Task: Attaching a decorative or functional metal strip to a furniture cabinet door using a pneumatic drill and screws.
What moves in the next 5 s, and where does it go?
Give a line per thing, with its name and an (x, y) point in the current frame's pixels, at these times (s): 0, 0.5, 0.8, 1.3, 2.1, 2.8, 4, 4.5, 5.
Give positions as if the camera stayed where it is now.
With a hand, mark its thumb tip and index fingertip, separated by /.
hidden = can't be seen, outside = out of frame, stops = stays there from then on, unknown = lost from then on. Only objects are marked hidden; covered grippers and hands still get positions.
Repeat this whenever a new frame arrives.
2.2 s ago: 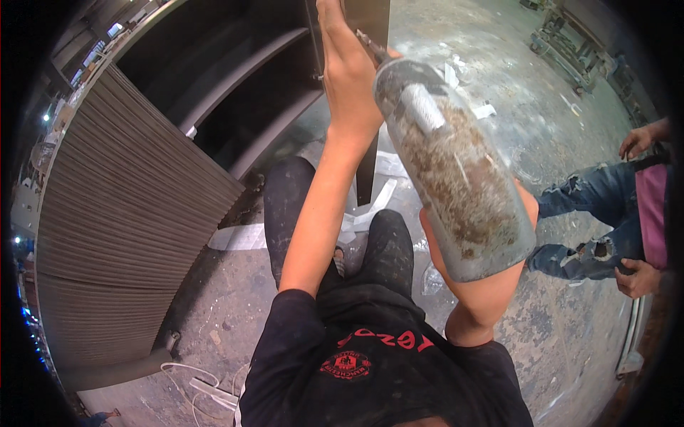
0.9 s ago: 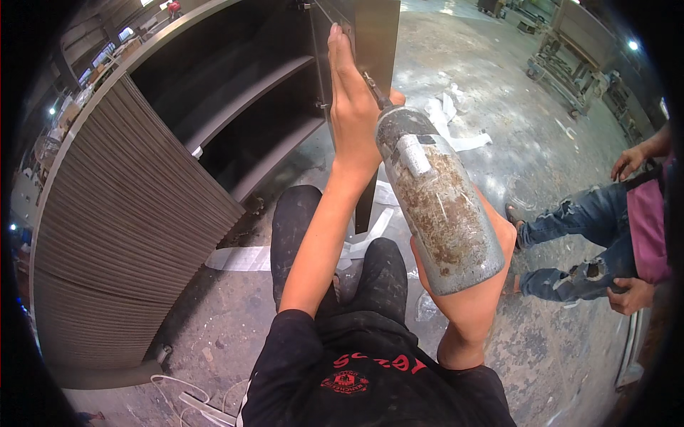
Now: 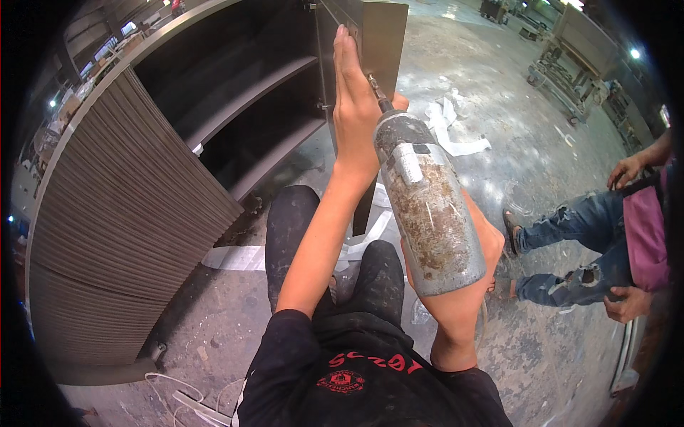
worn silver pneumatic drill: (426, 199) (423, 196) (422, 196) (432, 196) (464, 266) hidden (400, 303) (371, 292) (365, 292)
cabinet door with brass edge strip: (370, 75) (371, 73) (369, 72) (376, 74) (344, 133) stops
left hand: (392, 91)/(346, 35) (391, 92)/(349, 34) (391, 93)/(348, 36) (401, 94)/(357, 34) (295, 276)/(279, 250) (284, 247)/(283, 248) (305, 221)/(306, 224) (346, 230)/(343, 242) (355, 231)/(356, 244)
right hand: (408, 235)/(432, 188) (407, 234)/(427, 190) (406, 230)/(428, 194) (411, 228)/(437, 207) (457, 282)/(463, 271) (429, 320)/(436, 311) (393, 317)/(401, 306) (363, 297)/(371, 289) (362, 296)/(369, 289)

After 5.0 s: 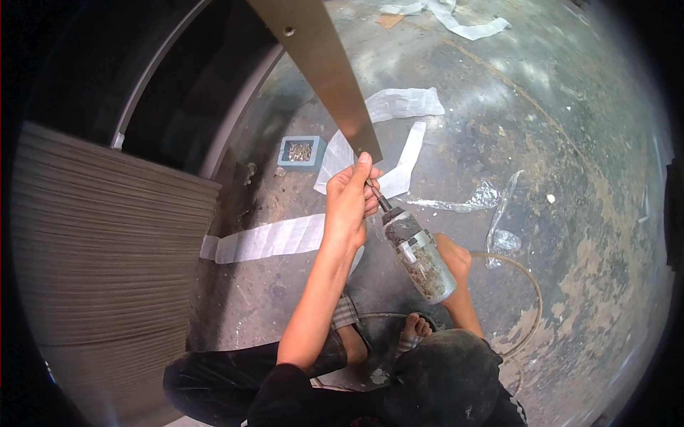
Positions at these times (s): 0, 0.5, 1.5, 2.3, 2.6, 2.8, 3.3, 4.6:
worn silver pneumatic drill: (418, 254) (428, 262) (456, 263) (445, 254) (437, 253) (436, 252) (456, 219) (480, 210)
cabinet door with brass edge strip: (310, 53) (310, 53) (337, 41) (317, 29) (299, 3) stops
small metal screw: (369, 168) (383, 167) (416, 155) (401, 158) (395, 164) (399, 154) (413, 127) (437, 110)
left hand: (369, 154)/(378, 176) (374, 167)/(394, 178) (358, 152)/(380, 140) (366, 154)/(380, 159) (366, 164)/(378, 164) (367, 159)/(378, 158) stops
right hand: (413, 262)/(423, 247) (425, 255)/(435, 245) (441, 262)/(454, 250) (435, 257)/(444, 254) (429, 261)/(438, 257) (430, 262)/(440, 259) (443, 240)/(455, 228) (463, 232)/(477, 211)

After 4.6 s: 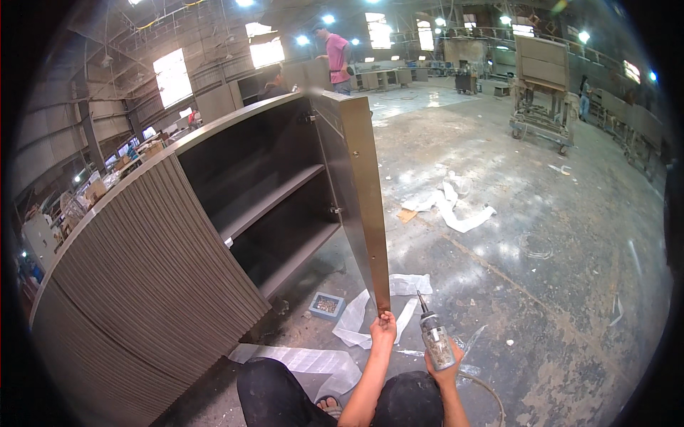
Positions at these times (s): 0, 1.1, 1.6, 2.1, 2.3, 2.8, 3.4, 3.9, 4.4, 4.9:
worn silver pneumatic drill: (436, 341) (428, 344) (414, 339) (418, 355) (415, 354) (412, 350) (409, 349) stops
cabinet door with brass edge strip: (356, 203) (350, 203) (350, 210) (378, 245) (379, 250) (379, 255) (376, 250) stops
small metal screw: (418, 291) (406, 295) (388, 286) (395, 312) (389, 307) (386, 306) stops
left hand: (375, 316)/(379, 315) (375, 316)/(381, 311) (368, 303)/(368, 299) (381, 316)/(389, 310) (378, 313)/(387, 308) stops
right hand: (426, 353)/(434, 341) (420, 358)/(429, 346) (404, 348)/(411, 337) (411, 362)/(417, 354) (408, 362)/(414, 353) (405, 360)/(412, 348) stops

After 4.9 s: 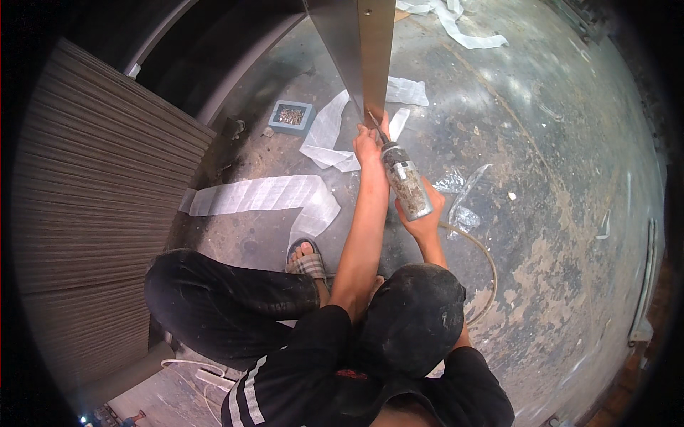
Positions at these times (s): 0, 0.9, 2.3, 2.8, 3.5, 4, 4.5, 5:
worn silver pneumatic drill: (405, 180) (405, 181) (403, 181) (403, 182) (402, 179) (401, 176) (402, 177) (437, 185)
cabinet door with brass edge strip: (357, 39) (358, 41) (361, 40) (363, 38) (362, 34) (361, 32) (366, 33) (354, 6)
right hand: (399, 199)/(406, 179) (397, 198)/(406, 178) (396, 193)/(404, 185) (394, 195)/(404, 177) (393, 191)/(402, 175) (393, 189)/(402, 174) (396, 186)/(404, 182) (426, 205)/(437, 186)

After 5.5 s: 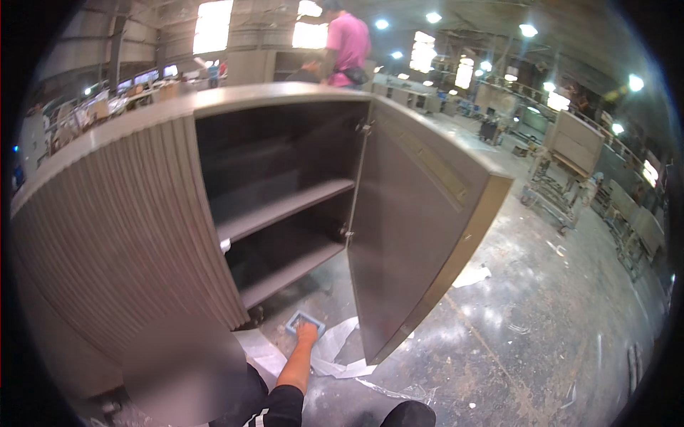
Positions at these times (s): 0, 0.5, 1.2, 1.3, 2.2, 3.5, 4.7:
worn silver pneumatic drill: hidden hidden outside outside outside (430, 423) (420, 404)
cabinet door with brass edge strip: (417, 230) (417, 230) (417, 230) (417, 230) (417, 230) (417, 230) (399, 269)
small metal screw: hidden hidden hidden hidden hidden (417, 346) (401, 332)
left hand: (313, 330)/(311, 328) (301, 327)/(299, 325) (298, 320)/(295, 317) (300, 317)/(295, 313) (367, 356)/(372, 367) (411, 357)/(429, 359) (381, 323)/(406, 313)
right hand: outside outside outside outside outside/(426, 424) (411, 420)/(424, 417) (407, 410)/(419, 402)

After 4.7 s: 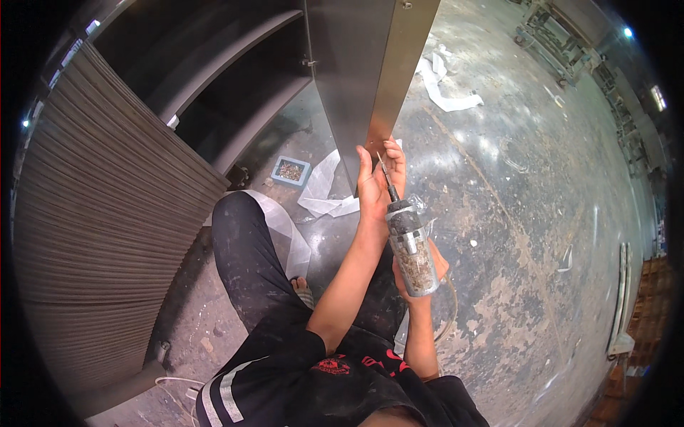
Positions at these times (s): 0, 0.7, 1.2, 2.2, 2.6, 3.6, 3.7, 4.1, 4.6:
worn silver pneumatic drill: (410, 246) (409, 244) (407, 238) (415, 242) (424, 266) (400, 235) (398, 233) (398, 230) (396, 226)
cabinet door with brass edge strip: (363, 80) (361, 54) (360, 64) (361, 64) (380, 64) (367, 50) stops
small metal screw: (378, 155) (376, 157) (375, 148) (388, 153) (405, 177) (372, 142) stops
left hand: (355, 147)/(384, 134) (353, 151)/(379, 135) (352, 146)/(377, 131) (364, 148)/(387, 148) (372, 146)/(396, 135) (370, 116)/(376, 117) stops
right hand: (396, 252)/(409, 243) (396, 252)/(405, 243) (394, 245)/(405, 237) (398, 253)/(411, 242) (408, 273)/(422, 265) (385, 251)/(403, 234) (385, 248)/(402, 233) (386, 248)/(402, 226) (385, 246)/(400, 223)

